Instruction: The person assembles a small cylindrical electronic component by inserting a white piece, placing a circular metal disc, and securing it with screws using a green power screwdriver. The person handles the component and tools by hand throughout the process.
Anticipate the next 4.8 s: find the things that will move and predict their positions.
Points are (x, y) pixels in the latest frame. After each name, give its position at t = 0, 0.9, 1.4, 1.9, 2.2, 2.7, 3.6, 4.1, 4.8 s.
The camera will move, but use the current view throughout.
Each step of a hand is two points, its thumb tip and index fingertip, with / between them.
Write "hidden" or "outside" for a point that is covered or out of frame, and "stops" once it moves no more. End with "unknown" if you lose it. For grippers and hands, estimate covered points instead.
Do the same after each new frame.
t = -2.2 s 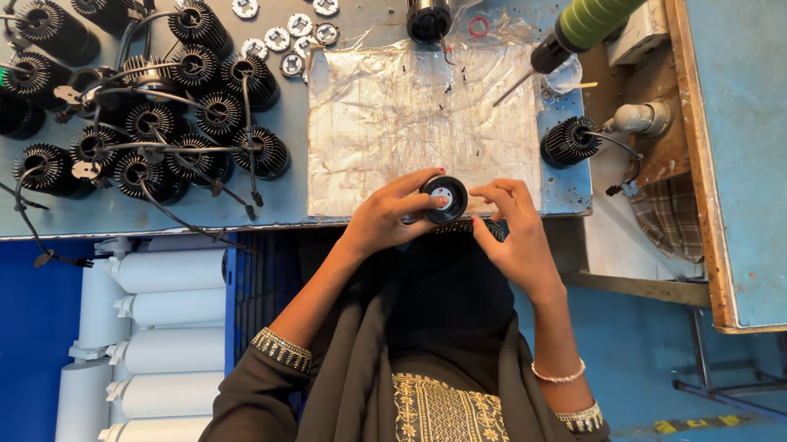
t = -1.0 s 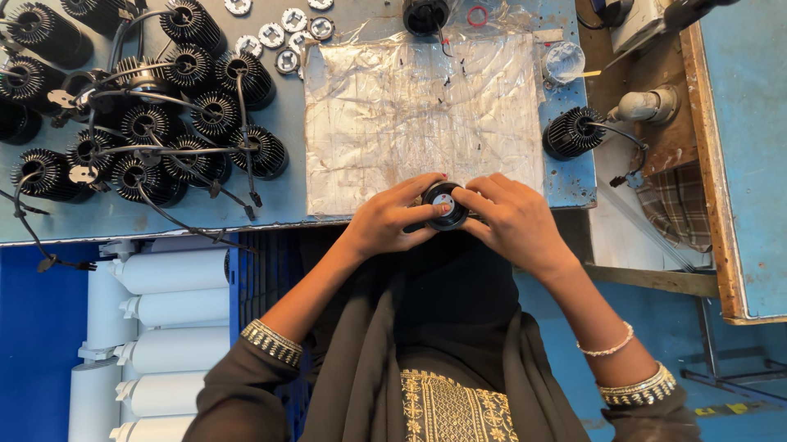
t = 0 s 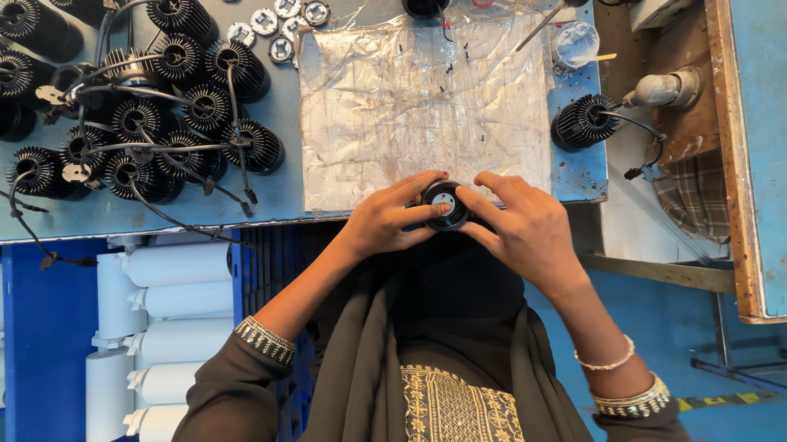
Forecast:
right hand: (461, 226)/(463, 191) (460, 229)/(459, 193) (462, 232)/(458, 195) (461, 233)/(454, 194) (478, 221)/(468, 190) (482, 145)/(484, 139) (460, 215)/(460, 205) (455, 212)/(462, 204) outside

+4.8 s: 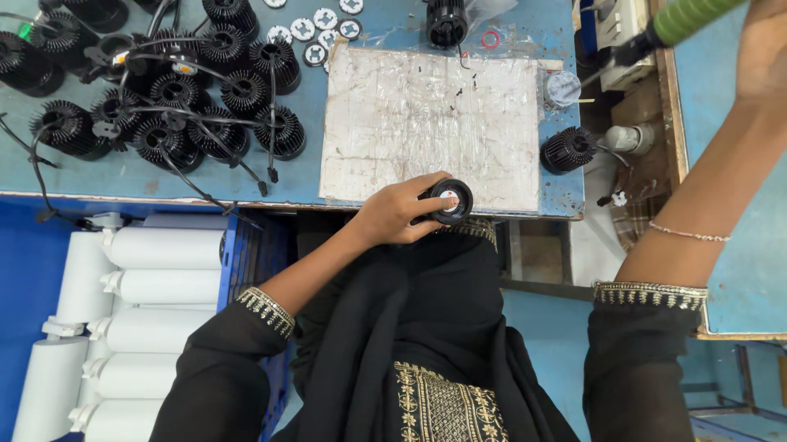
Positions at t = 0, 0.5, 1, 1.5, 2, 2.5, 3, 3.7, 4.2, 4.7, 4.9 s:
green power screwdriver: (682, 18) (671, 126) (655, 183) (653, 181) (651, 179) (643, 181) (638, 173) (640, 179) (638, 177) (632, 160) (628, 158)
right hand: (705, 40)/(682, 61) outside/(650, 125) (738, 251)/(618, 172) (744, 253)/(618, 167) (734, 258)/(616, 168) (715, 260)/(602, 166) (705, 233)/(589, 167) (682, 243)/(574, 162) (683, 245)/(582, 159) (674, 218)/(572, 149) (672, 216)/(572, 151)

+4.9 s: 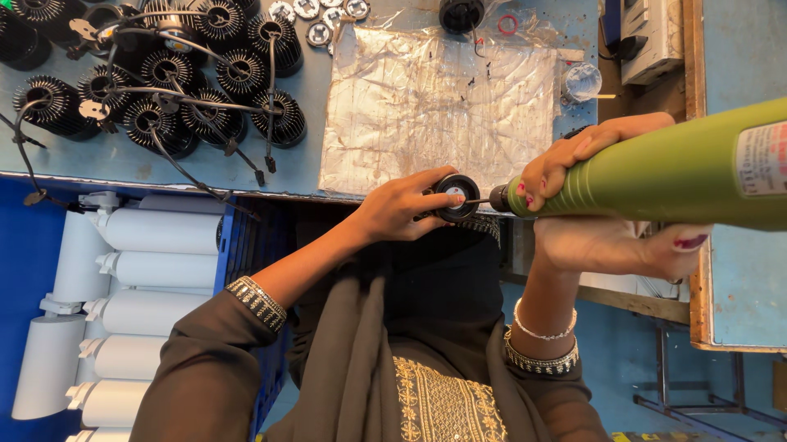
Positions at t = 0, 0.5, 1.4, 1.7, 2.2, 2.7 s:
green power screwdriver: (662, 172) (696, 136) (683, 134) (680, 140) (679, 141) (708, 127)
right hand: (710, 243)/(595, 157) (720, 204)/(610, 122) (736, 217)/(603, 128) (725, 220)/(597, 141) (702, 213)/(587, 142) (713, 189)/(604, 121)

